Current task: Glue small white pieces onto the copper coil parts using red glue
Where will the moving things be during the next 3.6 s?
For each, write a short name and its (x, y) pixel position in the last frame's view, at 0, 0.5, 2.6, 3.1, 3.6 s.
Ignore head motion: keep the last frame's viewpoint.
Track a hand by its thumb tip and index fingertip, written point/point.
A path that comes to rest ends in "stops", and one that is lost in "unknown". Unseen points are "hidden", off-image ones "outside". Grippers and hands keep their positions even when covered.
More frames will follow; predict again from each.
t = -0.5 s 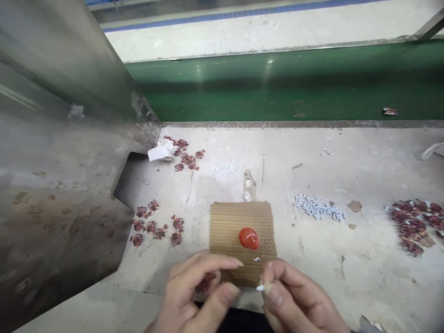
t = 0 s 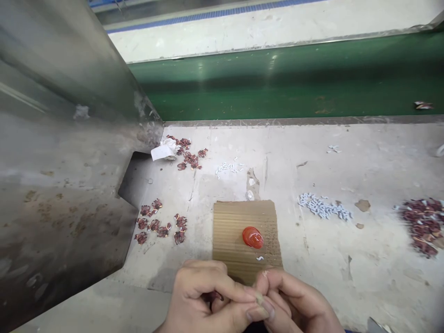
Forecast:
left hand: (264, 310)/(263, 313) (220, 265)/(231, 249) unknown

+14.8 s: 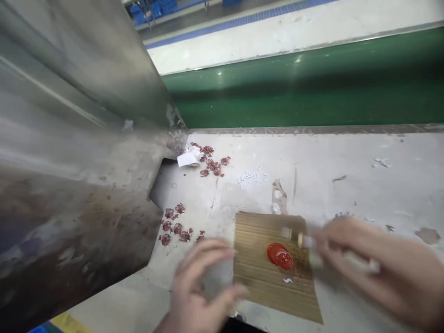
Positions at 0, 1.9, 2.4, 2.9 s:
copper coil part: (298, 239) (426, 109) stops
copper coil part: hidden (202, 256) (264, 312) hidden
small white piece: hidden outside (346, 331) (307, 314)
left hand: (237, 280)/(228, 248) (207, 254)/(212, 248) outside (229, 264)/(250, 251)
right hand: (315, 240)/(301, 239) (407, 331)/outside unknown

